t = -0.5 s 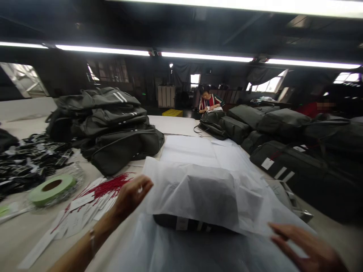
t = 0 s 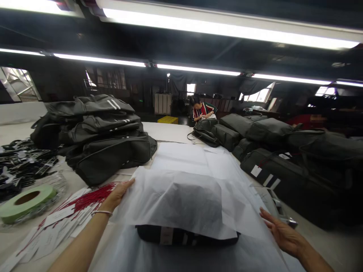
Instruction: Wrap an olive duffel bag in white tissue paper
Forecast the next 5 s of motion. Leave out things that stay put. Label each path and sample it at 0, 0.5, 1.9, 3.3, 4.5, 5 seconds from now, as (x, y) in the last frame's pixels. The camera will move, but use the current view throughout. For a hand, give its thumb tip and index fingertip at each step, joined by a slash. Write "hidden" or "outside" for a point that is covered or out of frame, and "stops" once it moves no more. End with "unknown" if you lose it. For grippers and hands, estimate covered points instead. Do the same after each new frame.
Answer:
white tissue paper sheet: (190, 204) (187, 209) (191, 199) (189, 211) (194, 260) outside
right hand: (262, 209)/(260, 214) (264, 195)/(266, 196) (212, 214)/(204, 196) (171, 214)/(166, 193) outside outside

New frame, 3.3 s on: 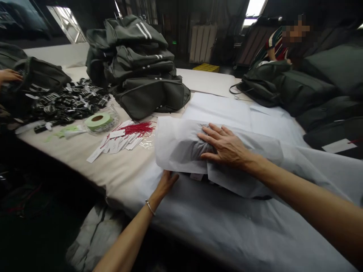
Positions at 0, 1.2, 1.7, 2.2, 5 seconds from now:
white tissue paper sheet: (218, 159) (212, 190) (211, 202) (231, 193) (222, 145)
left hand: (180, 173)/(176, 163) (151, 244)/(148, 250) (142, 270)/(138, 266) (147, 189)/(146, 190) (178, 115)/(171, 120)
right hand: (205, 154)/(200, 134) outside outside unknown

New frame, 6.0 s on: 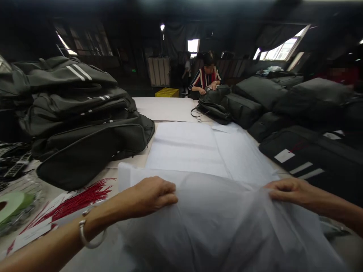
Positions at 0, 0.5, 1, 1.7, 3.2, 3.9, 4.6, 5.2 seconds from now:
white tissue paper sheet: (207, 215) (205, 222) (214, 222) (220, 227) (183, 220) (183, 219) (196, 222) (190, 208)
left hand: (176, 199)/(163, 207) outside/(288, 247) (271, 266)/(268, 213) (270, 265)/(265, 211) (258, 232)/(266, 209) (243, 225)/(271, 218) (242, 226)/(264, 205) (269, 255)/(261, 215)
right hand: (264, 183)/(265, 199) (257, 188)/(264, 192) (354, 230)/(313, 220) (352, 250)/(353, 236) (266, 259)/(268, 252) outside/(339, 231) (335, 211)/(334, 197) (245, 192)/(237, 181)

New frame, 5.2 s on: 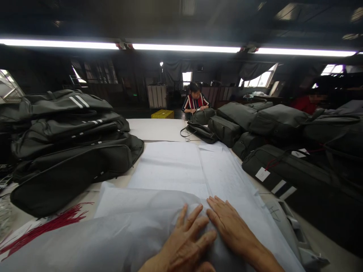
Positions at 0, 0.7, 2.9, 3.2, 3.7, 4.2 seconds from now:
white tissue paper sheet: (153, 230) (182, 220) (163, 243) (160, 238) (156, 234) (155, 238)
left hand: outside/(216, 235) outside/(216, 230) outside/(219, 240) outside/(219, 240) (208, 249)/(214, 237) (207, 249)/(215, 236)
right hand: (209, 212)/(207, 201) (252, 205)/(252, 196) (257, 234)/(260, 231) (210, 215)/(208, 211) (208, 217)/(188, 202) (201, 210)/(193, 204)

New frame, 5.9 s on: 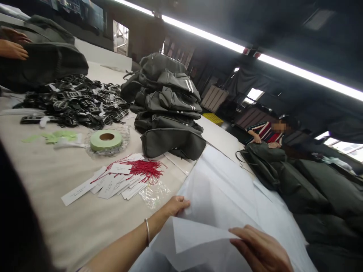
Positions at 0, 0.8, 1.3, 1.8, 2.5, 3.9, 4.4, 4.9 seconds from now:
white tissue paper sheet: (199, 246) (214, 226) (207, 222) (232, 232) (258, 250) hidden outside (260, 260)
left hand: (192, 201)/(186, 205) (175, 209)/(178, 221) (175, 201)/(169, 189) outside (240, 250)/(242, 238) unknown
right hand: (233, 243)/(229, 236) (220, 202)/(218, 204) (221, 201)/(219, 205) (216, 199)/(216, 204) outside/(322, 251) outside unknown

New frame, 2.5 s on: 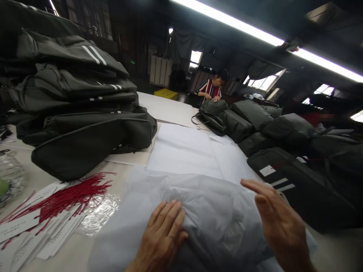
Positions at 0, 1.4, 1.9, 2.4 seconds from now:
white tissue paper sheet: (201, 215) hidden (229, 222) (208, 217)
right hand: (254, 198)/(243, 183) (314, 224)/(308, 225) unknown

